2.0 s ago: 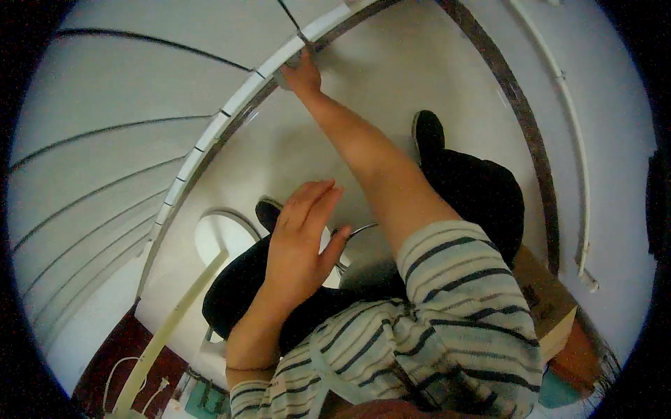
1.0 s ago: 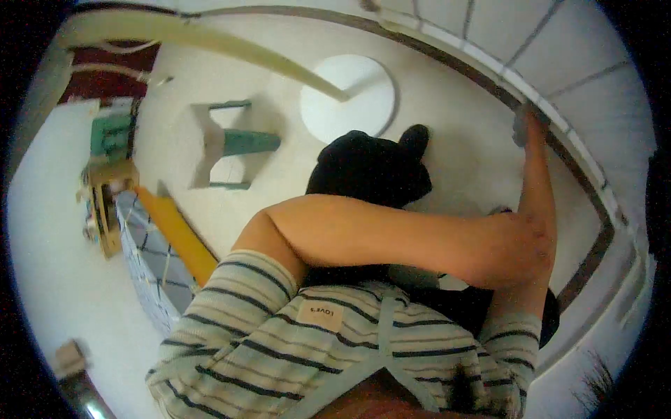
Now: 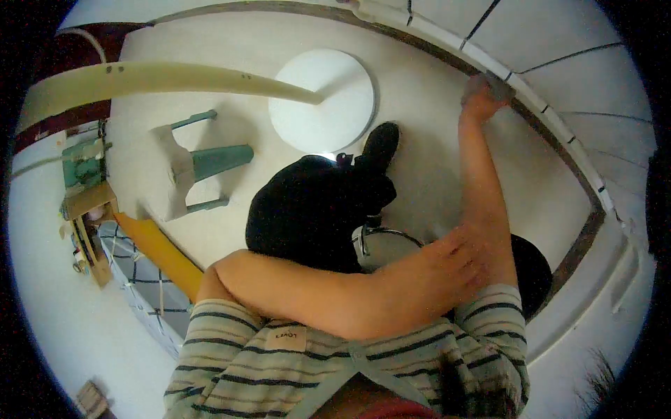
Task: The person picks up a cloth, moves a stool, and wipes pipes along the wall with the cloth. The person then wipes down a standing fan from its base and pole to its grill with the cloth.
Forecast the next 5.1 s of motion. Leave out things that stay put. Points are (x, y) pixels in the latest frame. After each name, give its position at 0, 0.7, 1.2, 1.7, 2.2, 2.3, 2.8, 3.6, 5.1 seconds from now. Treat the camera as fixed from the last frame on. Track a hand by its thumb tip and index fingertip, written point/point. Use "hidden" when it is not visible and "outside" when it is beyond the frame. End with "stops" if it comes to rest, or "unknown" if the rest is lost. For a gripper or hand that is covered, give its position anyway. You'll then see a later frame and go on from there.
gray cleaning cloth: (486, 86) (389, 35) (469, 86) (394, 67) (391, 37) (376, 31) outside (394, 75) (484, 309)
left hand: (452, 296)/(480, 271) (443, 281)/(474, 246) (428, 287)/(465, 255) (443, 277)/(476, 250) (466, 279)/(499, 260) (474, 293)/(508, 280) (478, 305)/(502, 301) (485, 239)/(519, 210) (177, 240)/(177, 234)
right hand: (482, 76)/(506, 86) (396, 32)/(398, 14) (472, 93)/(480, 80) (402, 77)/(414, 46) (410, 62)/(395, 29) (397, 52)/(379, 18) outside (421, 114)/(426, 68) (473, 319)/(507, 302)

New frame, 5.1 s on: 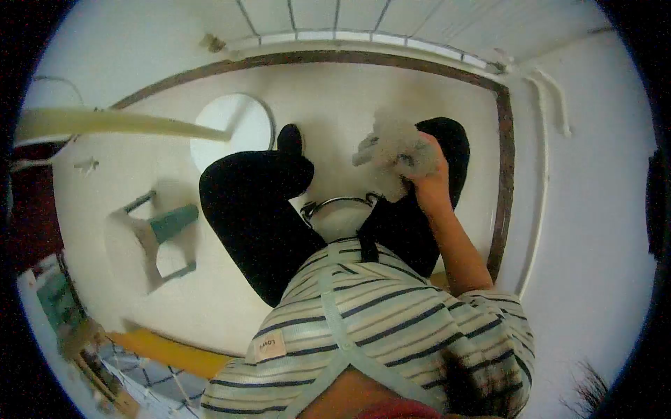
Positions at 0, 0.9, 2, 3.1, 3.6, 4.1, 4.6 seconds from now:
gray cleaning cloth: (396, 152) (363, 156) (365, 134) (315, 118) (312, 123) (152, 56) (98, 105)
left hand: (165, 300)/(163, 297) (154, 333)/(153, 329) (263, 316)/(265, 314) (103, 102)/(84, 118) (105, 105)/(81, 119) (110, 108)/(93, 115) (115, 122)/(101, 118)
right hand: (396, 163)/(408, 136) (372, 168)/(380, 133) (373, 141)/(373, 113) (318, 131)/(321, 96) (312, 136)/(314, 97) (162, 69)/(150, 22) (100, 89)/(98, 78)

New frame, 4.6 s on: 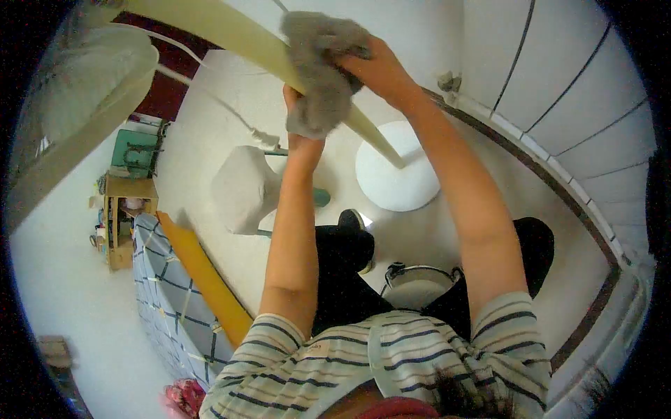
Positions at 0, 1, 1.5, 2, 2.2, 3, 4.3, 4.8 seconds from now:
gray cleaning cloth: (320, 68) (391, 146) (393, 156) (389, 135) (392, 138) (422, 142) (392, 200) (370, 135)
white standing fan: (278, 58) (307, 87) (302, 88) (298, 89) (295, 87) (304, 84) (296, 83) (303, 70)
left hand: (328, 100)/(309, 79) (332, 90)/(303, 66) (334, 90)/(298, 66) (336, 92)/(292, 66) (330, 92)/(292, 65) (335, 91)/(307, 65) (330, 89)/(317, 72) (331, 78)/(322, 63)
right hand: (334, 55)/(332, 37) (388, 142)/(386, 131) (398, 153)/(401, 150) (395, 145)/(393, 129) (404, 153)/(400, 140) (426, 159)/(426, 140) (402, 210)/(395, 201) (367, 145)/(373, 136)

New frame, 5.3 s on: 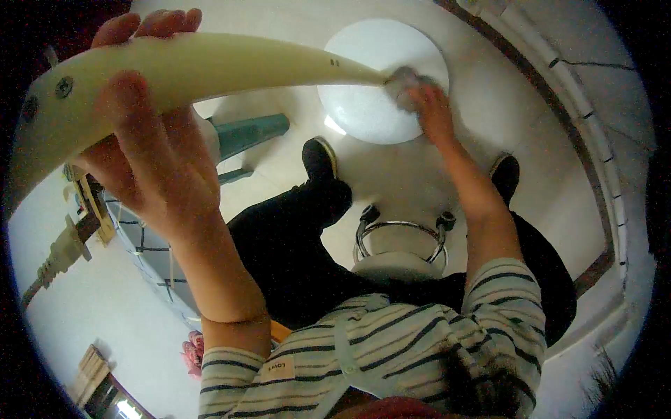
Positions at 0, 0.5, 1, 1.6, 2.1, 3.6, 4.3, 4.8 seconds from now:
gray cleaning cloth: (405, 87) (332, 56) (411, 80) (304, 41) (347, 54) hidden hidden (28, 264)
white standing fan: (58, 113) (61, 120) (63, 125) (53, 170) hidden hidden hidden hidden
left hand: (128, 83)/(89, 41) (115, 99)/(71, 54) unknown
right hand: (419, 106)/(409, 88) (351, 65)/(336, 61) (424, 100)/(418, 86) (299, 104)/(322, 40) (308, 105)/(331, 57) unknown

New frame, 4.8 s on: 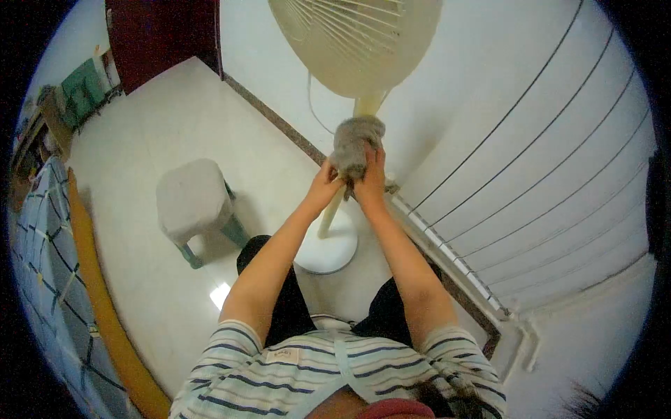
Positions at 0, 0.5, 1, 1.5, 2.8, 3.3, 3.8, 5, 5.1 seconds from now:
gray cleaning cloth: (355, 145) (307, 204) (314, 122) (356, 119) (352, 123) (345, 166) (393, 212) outside outside
white standing fan: (362, 120) (356, 138) (356, 138) (360, 144) (379, 107) (396, 129) (400, 120) (378, 91) (376, 89)
left hand: (344, 175)/(337, 150) (290, 206)/(303, 198) (315, 140)/(305, 121) (360, 138)/(349, 114) (347, 143)/(345, 122) (351, 186)/(340, 161) (388, 247)/(388, 192) (384, 103)/(372, 87) (381, 103)/(369, 87)
right hand: (356, 164)/(369, 136) (328, 218)/(334, 174) (372, 133)/(376, 122) (375, 130)/(381, 111) (379, 136)/(385, 111) (371, 180)/(384, 152) (384, 241)/(385, 202) outside outside

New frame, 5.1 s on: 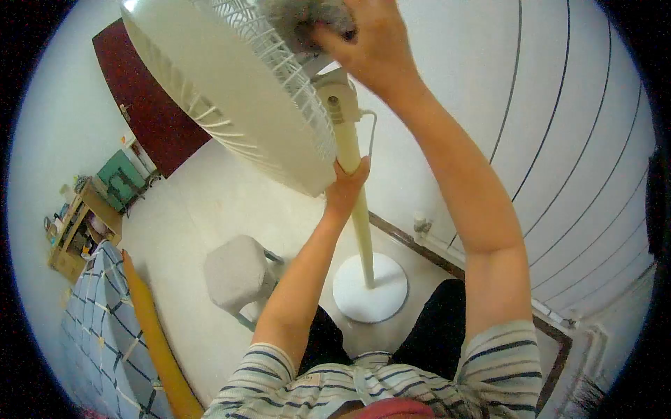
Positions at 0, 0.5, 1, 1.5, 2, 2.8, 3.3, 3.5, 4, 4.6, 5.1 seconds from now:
gray cleaning cloth: (309, 21) (376, 55) (369, 62) (282, 8) (353, 4) (301, 3) (349, 21) (366, 110) (341, 110) (329, 134) (343, 94)
white standing fan: (349, 152) (350, 150) (348, 151) (350, 154) (343, 187) (238, 236) (253, 238) (258, 239) (326, 221) (359, 199) (335, 191)
left hand: (364, 162)/(347, 149) (368, 160)/(351, 148) (365, 160)/(350, 152) (366, 165)/(351, 154) (373, 184)/(340, 157) (207, 143)/(173, 100) (215, 135)/(176, 94) (203, 140)/(170, 97) (228, 149)/(191, 99) (203, 149)/(195, 124) (230, 156)/(190, 108)
right hand: (326, 31)/outside (393, 32)/(372, 30) (388, 39)/(372, 42) outside outside (309, 1)/outside (363, 45)/(360, 25) (382, 117)/(378, 91) (354, 107)/(346, 85) (350, 133)/(341, 111) (367, 65)/(352, 56)

